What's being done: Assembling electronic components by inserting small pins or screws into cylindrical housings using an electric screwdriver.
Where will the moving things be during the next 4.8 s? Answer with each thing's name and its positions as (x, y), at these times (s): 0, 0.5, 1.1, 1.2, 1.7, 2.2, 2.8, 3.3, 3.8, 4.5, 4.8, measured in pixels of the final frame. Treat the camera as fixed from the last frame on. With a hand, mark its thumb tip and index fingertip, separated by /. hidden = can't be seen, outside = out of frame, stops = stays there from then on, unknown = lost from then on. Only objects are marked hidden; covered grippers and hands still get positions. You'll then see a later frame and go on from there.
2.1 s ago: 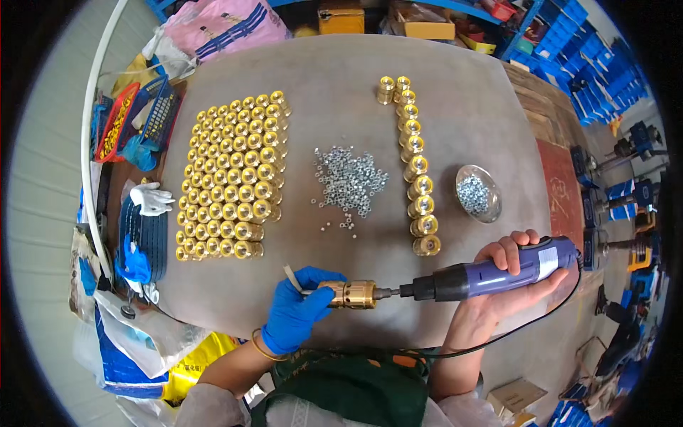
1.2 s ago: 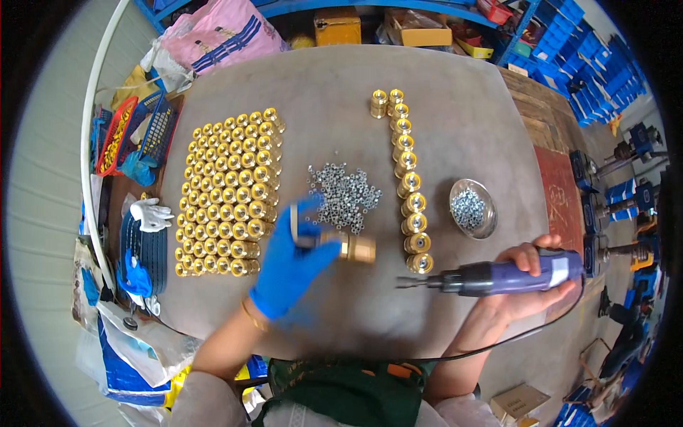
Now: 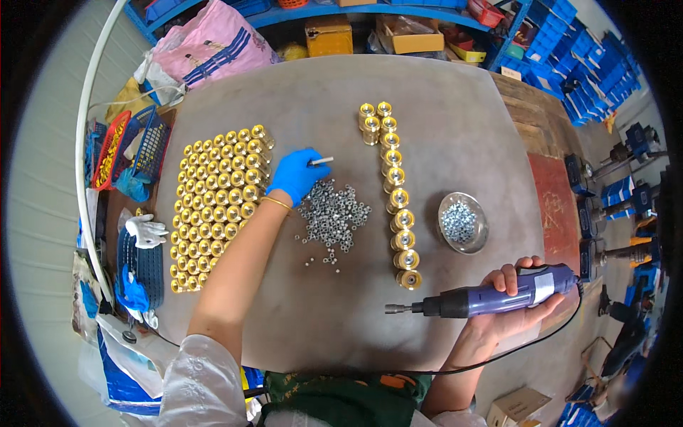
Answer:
purple electric screwdriver: (492, 297) (482, 292) (475, 289) (479, 290) (478, 286) (482, 291) (475, 292) (467, 299) (469, 303) (469, 290) (503, 297)
small metal T-handle wrench: (315, 162) (357, 297) (363, 280) (329, 226) (300, 182) (268, 196) (255, 241) (266, 291) (288, 315) (293, 300) (342, 157)
brass cylindrical housing: (251, 248) (251, 248) (251, 248) (251, 248) hidden hidden (252, 251) (309, 302) (335, 324) (343, 308) (353, 168)
left hand: (324, 167)/(318, 164) (359, 300)/(375, 293) (364, 290)/(380, 287) (337, 231)/(338, 222) (301, 190)/(297, 195) (277, 201)/(272, 204) (261, 257)/(249, 236) (298, 301)/(298, 286) (315, 314)/(323, 308) (324, 301)/(322, 288) (357, 174)/(325, 112)
right hand: (562, 297)/(542, 261) (555, 291)/(530, 259) (540, 282)/(515, 257) (543, 285)/(520, 260) (546, 280)/(522, 255) (551, 283)/(525, 258) (547, 283)/(519, 258) (543, 292)/(514, 263) (550, 298)/(520, 267) (544, 286)/(516, 255) (571, 304)/(556, 265)

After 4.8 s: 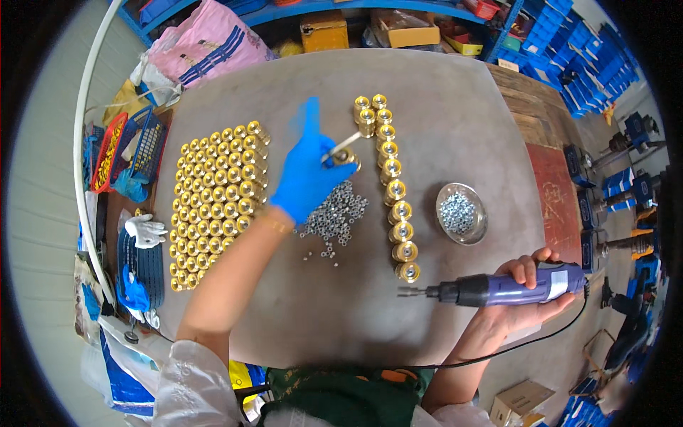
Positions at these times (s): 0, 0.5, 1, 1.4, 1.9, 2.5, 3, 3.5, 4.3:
purple electric screwdriver: (504, 288) (495, 284) (492, 288) (482, 279) (470, 277) (477, 277) (478, 276) (475, 276) (471, 279)
small metal T-handle wrench: (335, 149) (368, 122) (315, 167) (349, 281) (363, 291) (319, 215) (293, 160) (298, 160) (250, 220)
brass cylindrical housing: (345, 159) (368, 140) stops
left hand: (351, 166)/(317, 104) (375, 133)/(378, 115) (324, 173)/(318, 169) (359, 286)/(371, 287) (353, 289)/(377, 278) (320, 224)/(324, 221) (291, 167)/(289, 172) (298, 170)/(290, 173) (259, 235)/(248, 214)
right hand: (574, 295)/(557, 254) (565, 285)/(545, 249) (567, 287)/(543, 250) (560, 280)/(533, 246) (543, 274)/(515, 247) (537, 270)/(514, 249) (541, 267)/(515, 245) stops

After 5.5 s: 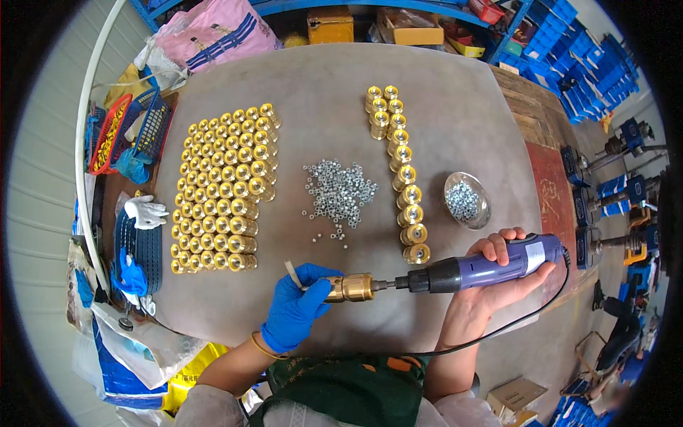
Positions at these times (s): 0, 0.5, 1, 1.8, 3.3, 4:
purple electric screwdriver: (478, 269) (476, 263) (506, 271) (511, 275) (498, 279) (477, 271)
small metal T-handle wrench: (299, 284) (302, 276) (377, 128) (356, 176) (351, 169) (367, 286)
brass cylindrical housing: (349, 287) (357, 279) (378, 136) stops
pile of small silver nuts: (339, 192) (339, 192) (339, 192) (336, 194) (294, 204) (300, 215)
left hand: (328, 281)/(335, 278) (332, 271)/(333, 263) (381, 147)/(366, 89) (358, 180)/(350, 173) (357, 175)/(350, 168) (367, 294)/(379, 277)
right hand: (555, 265)/(524, 233) (547, 259)/(520, 228) (569, 277)/(552, 242) (578, 282)/(560, 245) (571, 280)/(548, 243) (547, 263)/(522, 236)

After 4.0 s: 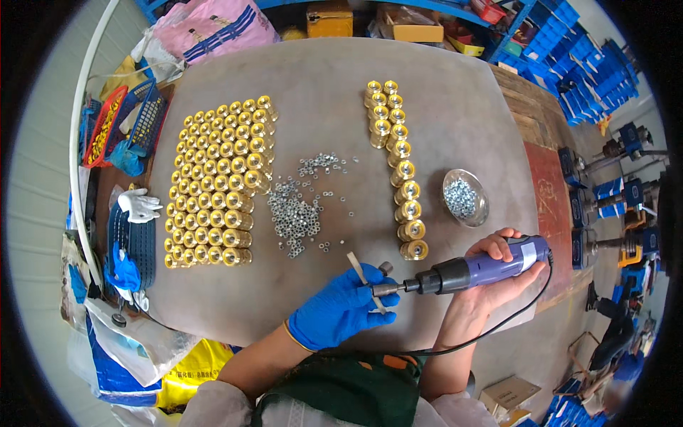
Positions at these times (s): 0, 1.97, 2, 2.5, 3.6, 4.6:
purple electric screwdriver: (476, 269) (482, 268) (481, 268) (475, 270) (487, 274) (508, 275)
small metal T-handle wrench: (366, 283) (251, 166) (252, 166) (262, 182) (308, 272) (388, 136)
brass cylindrical housing: (256, 180) (256, 180) (256, 180) (261, 192) (361, 281) (385, 146)
left hand: (365, 291)/(378, 273) (261, 176)/(250, 169) (263, 178)/(250, 168) (266, 200)/(269, 178) (337, 269)/(345, 268) (388, 156)/(377, 97)
right hand: (545, 263)/(521, 236) (546, 261)/(523, 235) (545, 261)/(523, 235) (542, 262)/(516, 234) (561, 278)/(535, 242) (570, 284)/(558, 245)

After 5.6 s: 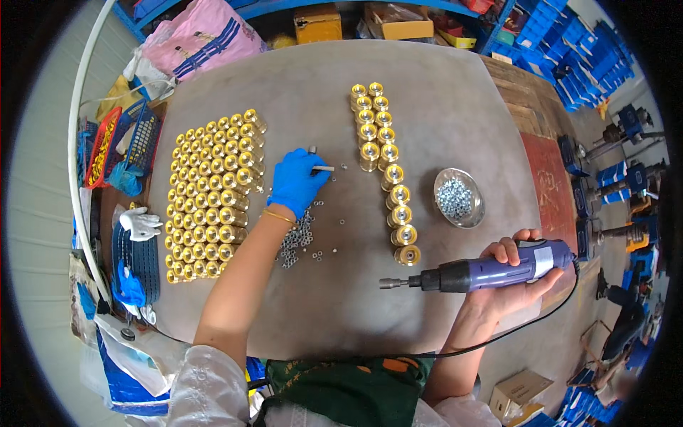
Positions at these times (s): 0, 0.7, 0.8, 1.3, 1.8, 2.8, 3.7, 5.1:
purple electric screwdriver: (487, 272) (471, 256) (470, 257) (487, 260) (486, 262) (482, 263) (476, 263) (484, 266)
small metal T-handle wrench: (318, 168) (345, 259) (351, 259) (328, 168) (341, 171) (314, 162) (254, 171) (301, 278)
brass cylindrical housing: (248, 177) (248, 177) (248, 177) (248, 177) (248, 177) (248, 177) (252, 183) (353, 283)
left hand: (326, 173)/(321, 169) (345, 259)/(365, 256) (354, 267)/(371, 257) (332, 174)/(334, 166) (338, 176)/(336, 168) (319, 175)/(311, 170) (259, 192)/(254, 166) (326, 272)/(336, 271)
right hand: (563, 273)/(538, 235) (549, 258)/(519, 225) (546, 257)/(517, 226) (549, 262)/(529, 235) (552, 261)/(528, 234) (551, 257)/(524, 232) (544, 254)/(517, 231) (563, 265)/(533, 231)

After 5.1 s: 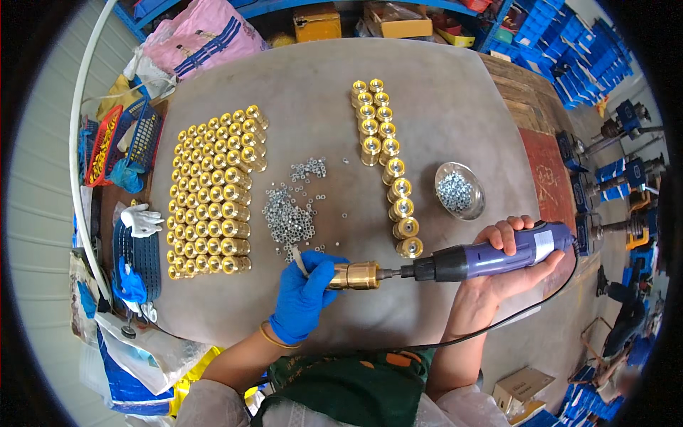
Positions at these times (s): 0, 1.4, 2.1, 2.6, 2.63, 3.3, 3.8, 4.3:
purple electric screwdriver: (486, 257) (498, 265) (480, 256) (472, 252) (473, 252) (483, 253) stops
small metal T-handle wrench: (304, 271) (335, 153) (363, 263) (373, 250) (368, 246) (347, 150) (250, 136) (249, 140)
brass cylindrical housing: (356, 275) (374, 168) stops
left hand: (329, 264)/(339, 264) (342, 155)/(338, 147) (363, 268)/(379, 255) (370, 256)/(387, 246) (368, 245)/(381, 236) (346, 158)/(342, 157) (259, 141)/(252, 140) (259, 159)/(247, 145)
right hand: (564, 256)/(534, 223) (568, 266)/(547, 231) (552, 253)/(526, 222) (542, 245)/(515, 219) (542, 245)/(516, 220) (549, 247)/(524, 222) stops

